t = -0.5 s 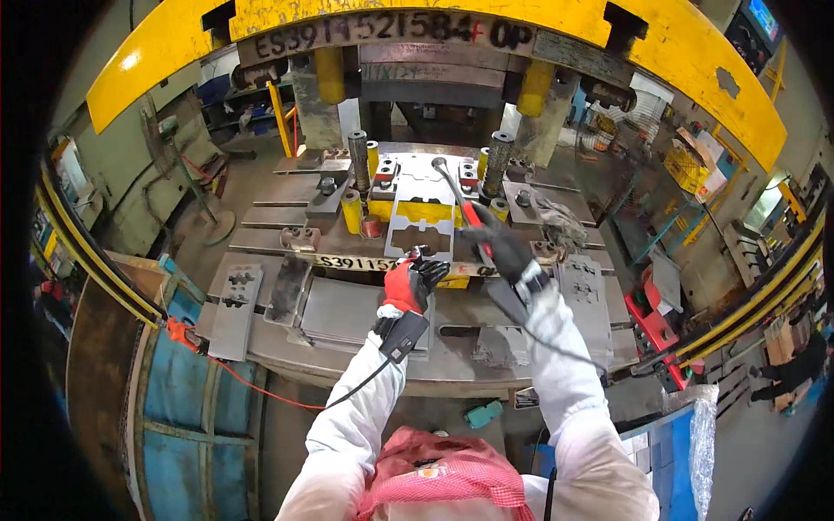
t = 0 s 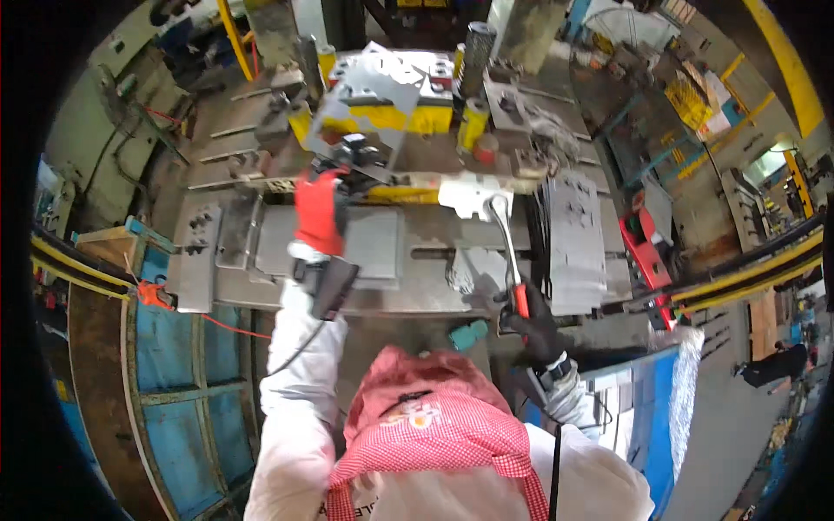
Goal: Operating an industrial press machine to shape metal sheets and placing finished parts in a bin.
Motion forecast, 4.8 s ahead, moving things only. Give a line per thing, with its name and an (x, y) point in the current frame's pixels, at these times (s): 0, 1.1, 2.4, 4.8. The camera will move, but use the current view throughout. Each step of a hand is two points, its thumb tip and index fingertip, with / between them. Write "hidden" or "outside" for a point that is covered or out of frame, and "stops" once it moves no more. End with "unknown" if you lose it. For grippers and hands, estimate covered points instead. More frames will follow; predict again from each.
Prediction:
red-handled metal pickup tool: (512, 257) (423, 265) (434, 338) (487, 323)
punched scrap metal sheet with cutouts: (365, 111) (84, 413) hidden hidden
small stamped metal part: (473, 198) (482, 271) stops
blank rectangular metal sheet: (339, 244) (339, 244) (324, 276) (388, 111)
left hand: (344, 186)/(346, 174) (110, 441)/(105, 438) (365, 335)/(366, 318) (372, 150)/(397, 149)
right hand: (508, 317)/(513, 275) (438, 320)/(435, 302) (469, 383)/(456, 348) (489, 368)/(482, 360)

